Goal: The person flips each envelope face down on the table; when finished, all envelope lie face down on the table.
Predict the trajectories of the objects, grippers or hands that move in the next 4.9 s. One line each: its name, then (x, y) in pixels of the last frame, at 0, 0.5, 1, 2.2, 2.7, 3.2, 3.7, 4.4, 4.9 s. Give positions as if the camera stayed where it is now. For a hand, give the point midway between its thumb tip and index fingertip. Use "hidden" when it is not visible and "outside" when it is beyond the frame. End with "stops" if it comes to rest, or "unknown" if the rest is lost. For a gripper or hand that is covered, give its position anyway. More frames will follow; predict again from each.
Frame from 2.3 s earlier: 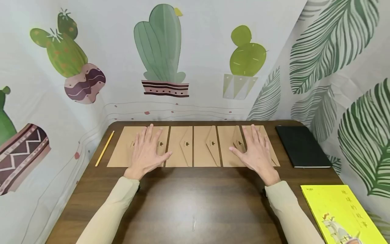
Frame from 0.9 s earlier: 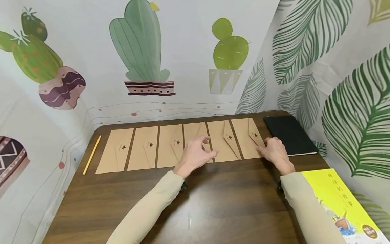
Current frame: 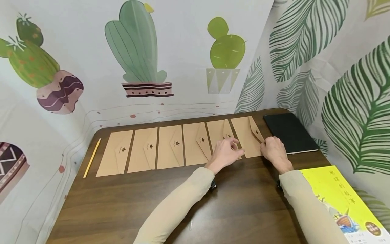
brown paper envelope: (249, 136) (253, 136) (254, 136) (256, 135) (262, 133) (256, 129) (251, 128) (252, 131) (252, 134)
left hand: (242, 146) (246, 148) (254, 148) (254, 148) (256, 151) (266, 139) (259, 139) (254, 141) (251, 143)
right hand: (265, 147) (274, 146) (275, 146) (269, 141) (272, 138) (264, 139) (255, 142) (268, 140) (268, 142)

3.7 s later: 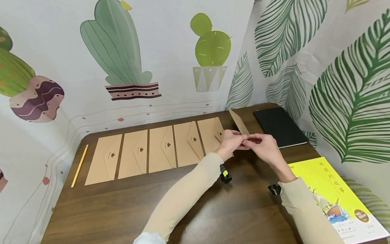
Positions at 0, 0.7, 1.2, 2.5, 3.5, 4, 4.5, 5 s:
brown paper envelope: (240, 125) (242, 128) (243, 131) (244, 134) (248, 133) stops
left hand: (249, 136) (244, 138) (241, 140) (241, 147) (227, 136) (210, 143) (205, 145) (209, 146)
right hand: (245, 139) (258, 136) (258, 138) (259, 144) (232, 151) (229, 152) (234, 150) (240, 146)

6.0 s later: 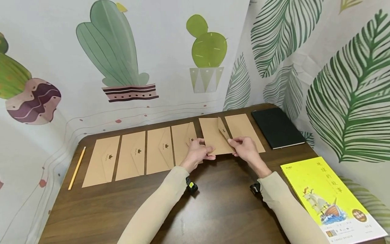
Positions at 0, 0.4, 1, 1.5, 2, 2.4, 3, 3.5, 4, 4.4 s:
brown paper envelope: (217, 136) (218, 133) (220, 129) (218, 130) (214, 129) (211, 127) (215, 133) (215, 137) stops
left hand: (212, 144) (213, 144) (216, 143) (220, 138) (223, 137) (215, 139) (211, 142) (210, 146) (209, 152) (210, 153)
right hand: (230, 141) (229, 141) (231, 138) (229, 139) (220, 142) (217, 142) (227, 139) (227, 142) (227, 143) (228, 148)

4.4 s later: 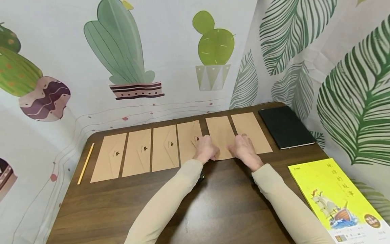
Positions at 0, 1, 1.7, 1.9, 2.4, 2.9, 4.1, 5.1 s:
brown paper envelope: (191, 142) (191, 142) (191, 142) (190, 142) (190, 142) (192, 141) (194, 139) (196, 134)
left hand: (215, 152) (209, 141) (188, 146) (187, 146) (182, 147) (180, 148) (187, 148) (186, 145)
right hand: (234, 147) (221, 142) (201, 156) (202, 156) (207, 154) (210, 151) (211, 143) (207, 143)

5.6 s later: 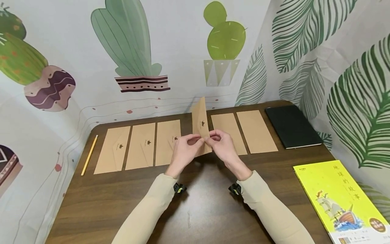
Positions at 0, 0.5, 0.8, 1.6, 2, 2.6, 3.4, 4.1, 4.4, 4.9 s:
brown paper envelope: (201, 127) (200, 131) (196, 131) (196, 128) (197, 134) (198, 137) stops
left hand: (203, 138) (198, 134) (190, 137) (189, 140) (190, 144) (189, 147) (187, 152) (190, 150) (178, 144) (161, 145)
right hand: (206, 138) (199, 140) (199, 142) (206, 138) (209, 141) (208, 148) (209, 154) (207, 150) (195, 146) (177, 152)

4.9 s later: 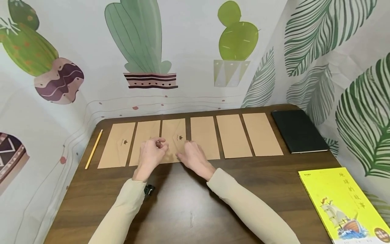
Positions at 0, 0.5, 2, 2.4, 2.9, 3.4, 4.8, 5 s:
brown paper envelope: (174, 140) (173, 140) (172, 137) (172, 138) (172, 138) (173, 137) (174, 130) (171, 129)
left hand: (166, 143) (162, 144) (158, 144) (161, 142) (165, 143) (165, 143) (173, 135) (172, 134)
right hand: (182, 151) (180, 155) (187, 150) (188, 151) (184, 148) (186, 141) (174, 137) (172, 137)

